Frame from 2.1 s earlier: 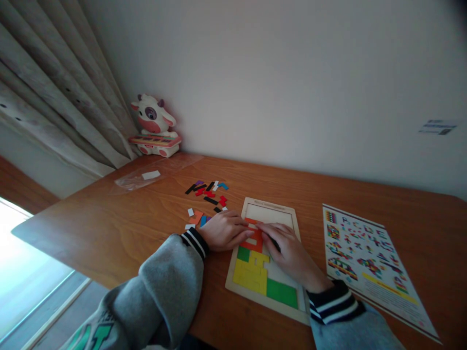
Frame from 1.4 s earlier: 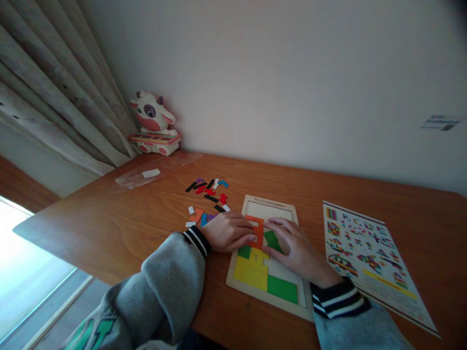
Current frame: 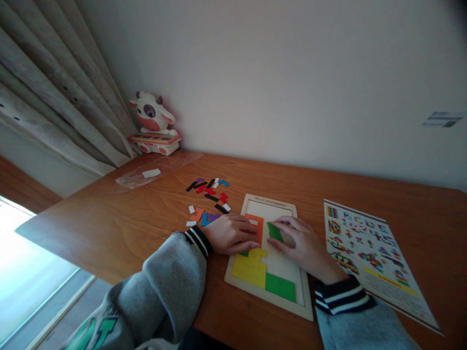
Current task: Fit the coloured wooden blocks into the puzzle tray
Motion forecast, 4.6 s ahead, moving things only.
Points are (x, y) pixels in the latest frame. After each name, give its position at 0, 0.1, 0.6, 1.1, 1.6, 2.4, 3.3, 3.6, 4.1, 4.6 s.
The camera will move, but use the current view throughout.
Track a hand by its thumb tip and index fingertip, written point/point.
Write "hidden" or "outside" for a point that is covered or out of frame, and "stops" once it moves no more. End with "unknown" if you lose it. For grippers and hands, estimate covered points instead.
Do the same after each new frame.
small white block: (227, 207) (227, 207) (227, 207) (227, 207) (227, 207) (231, 210) (256, 220) (259, 223) (255, 223) (252, 222)
left hand: (256, 247)/(258, 245) (256, 247)/(258, 245) (257, 246)/(259, 243) (257, 246)/(260, 243) (251, 232)/(255, 226) (230, 211)/(236, 208) (253, 221)/(257, 222) (256, 232)/(263, 230) (250, 228)/(256, 227) (215, 212)/(222, 207)
right hand: (272, 237)/(270, 225) (272, 237)/(270, 225) (274, 233)/(272, 223) (275, 232)/(275, 221) (275, 232)/(273, 224) (276, 231)/(273, 225) (274, 230)/(272, 224) (272, 233)/(266, 225) (266, 238)/(258, 228) (272, 233)/(265, 222)

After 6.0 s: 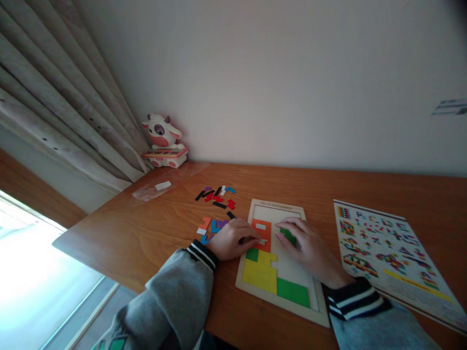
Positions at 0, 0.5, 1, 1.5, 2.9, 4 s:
left hand: (259, 242)/(261, 242) (259, 252)/(268, 249) (258, 251)/(265, 249) (258, 249)/(265, 247) stops
right hand: (280, 234)/(275, 227) (279, 235)/(274, 229) (275, 243)/(269, 241) (272, 248)/(265, 244) (271, 249)/(262, 244) (268, 243)/(259, 236)

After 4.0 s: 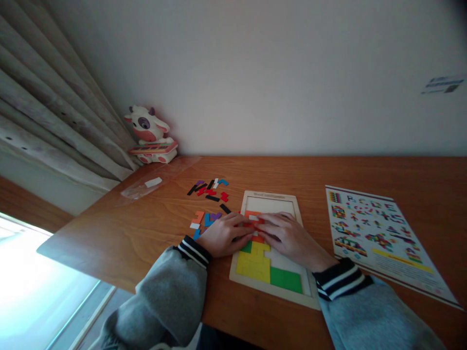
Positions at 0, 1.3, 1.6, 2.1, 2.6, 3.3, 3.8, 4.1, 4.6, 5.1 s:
red zigzag block: (225, 196) (225, 196) (225, 196) (225, 198) (226, 200) (221, 202) (225, 205) (234, 208) (259, 215) (261, 222)
left hand: (251, 238)/(257, 234) (251, 239)/(257, 233) (250, 233)/(255, 228) (229, 202)/(230, 197) (230, 203)/(231, 194) (229, 205)/(229, 202) (229, 208)/(233, 204) (229, 201)/(227, 206) (262, 235)/(269, 231) (265, 239)/(266, 235)
right hand: (262, 233)/(253, 227) (257, 243)/(255, 226) (263, 229)/(259, 223) (280, 222)/(276, 216) (282, 225)/(275, 216) (282, 223)/(275, 215) (281, 224)/(275, 216) (281, 224)/(275, 216) (271, 225)/(266, 218) (266, 233)/(264, 223)

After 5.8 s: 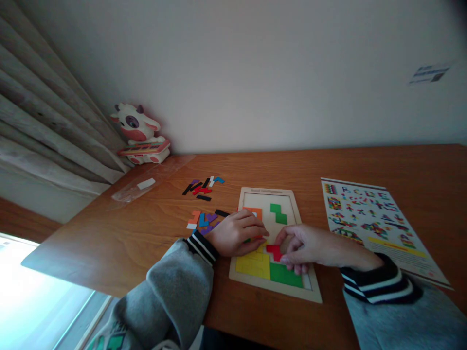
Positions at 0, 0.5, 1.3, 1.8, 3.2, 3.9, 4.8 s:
blue L-shaped block: (219, 180) (219, 180) (219, 180) (225, 188) (297, 253) (303, 275) (298, 276)
left hand: (265, 242)/(270, 239) (265, 242)/(270, 236) (228, 195)/(228, 188) (229, 198)/(231, 191) (268, 234)/(274, 230) (266, 236)/(273, 235) (259, 246)/(274, 245)
right hand: (278, 260)/(278, 251) (270, 247)/(277, 245) (267, 227)/(275, 235) (274, 219)/(275, 224) (292, 253)/(293, 246) (291, 260)/(302, 262) (281, 224)/(274, 213)

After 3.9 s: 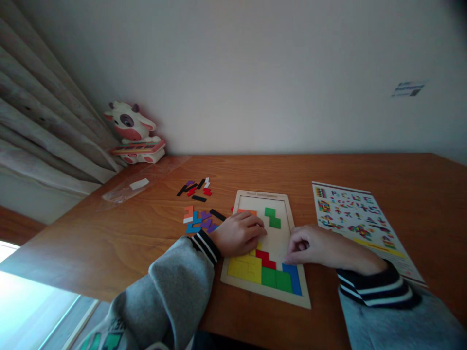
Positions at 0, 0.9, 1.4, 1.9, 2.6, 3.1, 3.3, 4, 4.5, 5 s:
green zigzag block: (273, 218) (272, 216) (273, 217) (274, 214) (250, 202) (255, 204) (250, 205) (246, 202) (241, 202) (241, 203)
left hand: (258, 237)/(266, 236) (252, 247)/(266, 246) (252, 233)/(260, 228) (245, 220)/(248, 218) (246, 222)/(250, 220) (248, 220)/(251, 214) (247, 221)/(247, 217) (247, 219)/(246, 215) (247, 219)/(245, 215) (241, 216)/(243, 215)
right hand: (282, 261)/(292, 262) (274, 226)/(267, 215) (275, 225)/(268, 214) (275, 223)/(268, 213) (262, 214)/(255, 210) (265, 211)/(258, 202) (261, 213)/(255, 206) (251, 214)/(247, 205) (252, 213)/(243, 198) (254, 213)/(251, 205)

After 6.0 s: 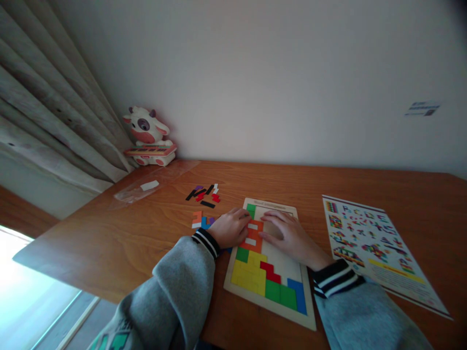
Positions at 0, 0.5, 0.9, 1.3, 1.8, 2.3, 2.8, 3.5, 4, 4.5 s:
red angular block: hidden hidden hidden hidden (225, 258) (225, 258) (237, 222) (245, 215) (253, 214) (310, 227)
left hand: (246, 228)/(252, 224) (245, 225)/(250, 223) (243, 225)/(250, 219) (232, 221)/(240, 217) (228, 248)/(233, 231) (239, 235)/(243, 220) (239, 216)/(238, 215) (239, 218)/(240, 212) (238, 217)/(242, 210) (258, 229)/(265, 220)
right hand: (261, 233)/(261, 220) (264, 230)/(257, 223) (277, 217)/(270, 213) (292, 228)/(289, 221) (305, 232)/(302, 229) (309, 233)/(305, 231) (300, 231)/(295, 227) (310, 247)/(302, 241) (314, 246)/(308, 237) (294, 239)/(286, 231)

